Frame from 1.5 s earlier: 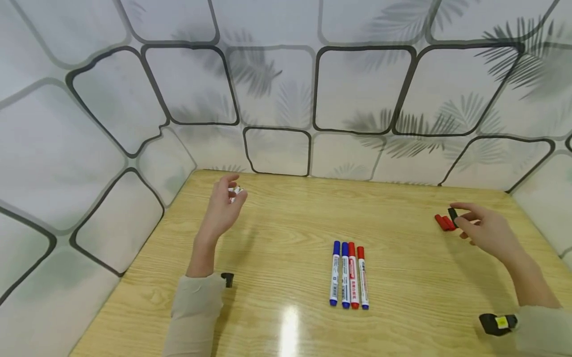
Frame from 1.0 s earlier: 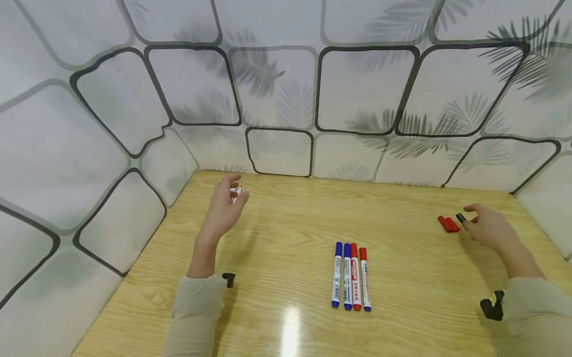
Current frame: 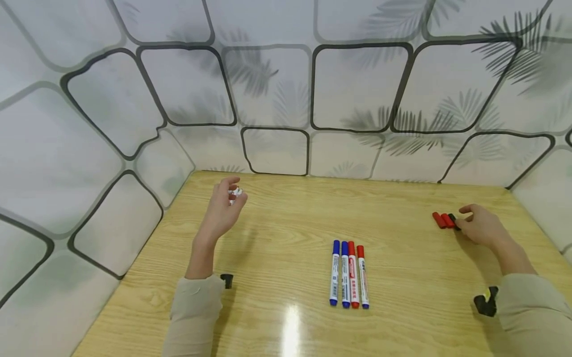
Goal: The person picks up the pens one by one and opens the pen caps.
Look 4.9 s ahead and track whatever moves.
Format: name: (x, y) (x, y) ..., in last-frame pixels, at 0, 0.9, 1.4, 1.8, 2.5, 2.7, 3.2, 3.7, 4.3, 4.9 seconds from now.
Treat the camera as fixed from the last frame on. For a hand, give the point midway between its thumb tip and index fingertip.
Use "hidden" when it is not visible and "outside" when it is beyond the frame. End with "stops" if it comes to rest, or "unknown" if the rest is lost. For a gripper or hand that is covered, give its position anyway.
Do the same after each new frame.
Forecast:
white marker with blue end: (334, 279) (334, 279) (334, 279) (334, 279) (334, 279) (334, 279) (335, 278) (331, 269) (318, 254) (318, 255)
left hand: (243, 186) (244, 186) (248, 187) (258, 190) (313, 225) (330, 250) (337, 290) (332, 288) (317, 272) (308, 252)
right hand: (458, 216) (460, 215) (441, 215) (416, 209) (378, 227) (375, 230) (375, 231) (373, 236) stops

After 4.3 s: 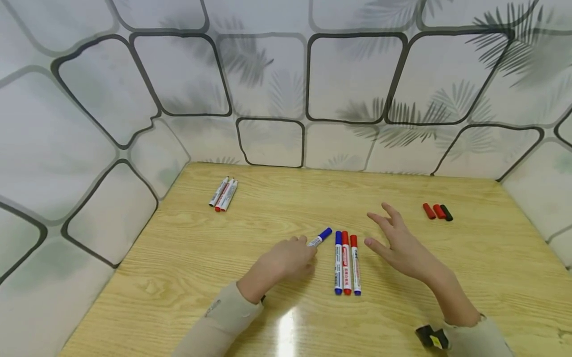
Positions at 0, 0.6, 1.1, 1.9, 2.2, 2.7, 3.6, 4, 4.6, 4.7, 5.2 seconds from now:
white marker with blue end: (312, 244) (312, 246) (303, 239) (312, 220) (319, 236) (327, 246) (332, 249) (335, 250) stops
blue pen cap: (325, 234) (326, 237) (320, 233) (337, 215) (346, 238) (352, 249) (346, 252) stops
left hand: (311, 262) (303, 243) (297, 239) (299, 224) (306, 235) (311, 242) (320, 249) stops

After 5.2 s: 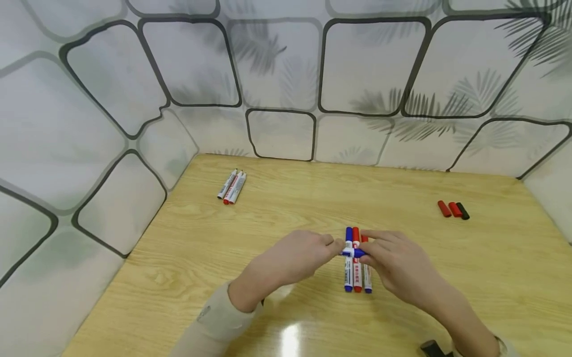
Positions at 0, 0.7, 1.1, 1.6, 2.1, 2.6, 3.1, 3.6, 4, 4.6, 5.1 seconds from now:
white marker with blue end: (345, 252) (338, 262) (338, 279) (339, 312) (307, 242) (293, 217) (288, 207) (280, 201) (269, 194) (244, 179) (223, 162)
blue pen cap: (359, 253) (354, 262) (357, 280) (359, 312) (419, 247) (415, 236) (425, 227) (429, 224) (430, 223) (429, 224) (421, 228)
left hand: (333, 251) (320, 265) (322, 280) (327, 322) (289, 246) (286, 225) (285, 215) (277, 210) (269, 203) (248, 175) (226, 159)
right hand: (358, 255) (356, 264) (355, 281) (355, 314) (422, 252) (410, 242) (413, 233) (422, 231) (423, 229) (422, 229) (416, 236)

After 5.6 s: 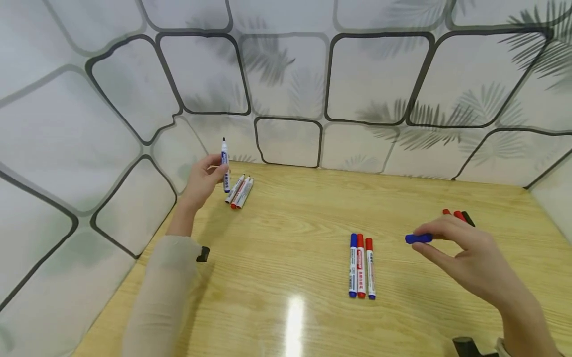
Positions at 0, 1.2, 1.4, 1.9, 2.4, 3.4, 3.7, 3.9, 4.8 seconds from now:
white marker with blue end: (225, 167) (227, 191) (228, 190) (231, 191) (230, 191) hidden hidden hidden hidden
blue pen cap: (418, 238) (414, 239) (413, 240) (424, 231) (441, 220) (439, 213) (455, 210) (471, 207) (488, 211)
left hand: (228, 162) (230, 182) (231, 183) (231, 180) (227, 181) (238, 171) (246, 174) (250, 178) (252, 180)
right hand: (414, 247) (410, 249) (409, 249) (419, 236) (439, 221) (439, 215) (454, 209) (467, 205) (485, 205)

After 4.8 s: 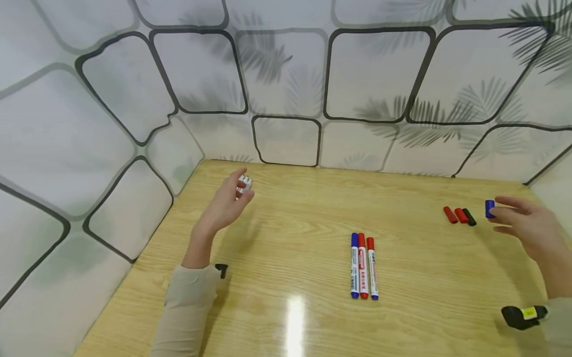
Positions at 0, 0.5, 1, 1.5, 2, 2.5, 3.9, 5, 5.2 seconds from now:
blue pen cap: (490, 209) (482, 215) (475, 216) stops
left hand: (250, 180) (254, 182) (259, 189) (261, 193) (261, 194) (262, 196) (335, 227) (349, 254) (352, 256)
right hand: (487, 202) (487, 208) (481, 210) (477, 209) (478, 208) (484, 210) (420, 200) unknown

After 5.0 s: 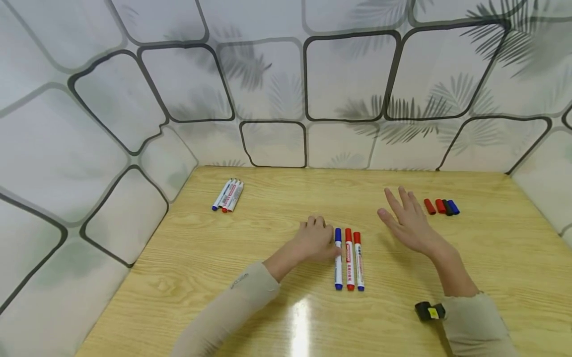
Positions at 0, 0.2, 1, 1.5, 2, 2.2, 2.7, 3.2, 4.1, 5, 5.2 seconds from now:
white marker with blue end: (339, 265) (339, 265) (324, 248) (315, 236) (318, 221) (320, 224) (325, 231) (324, 238) (322, 235) (277, 214) (267, 209)
blue pen cap: (338, 235) (339, 235) (336, 224) (335, 210) (338, 217) (340, 224) (339, 229) (336, 236) (335, 236) (385, 201) (364, 209)
left hand: (335, 249) (338, 250) (330, 239) (325, 225) (322, 220) (324, 223) (326, 230) (325, 237) (321, 238) unknown

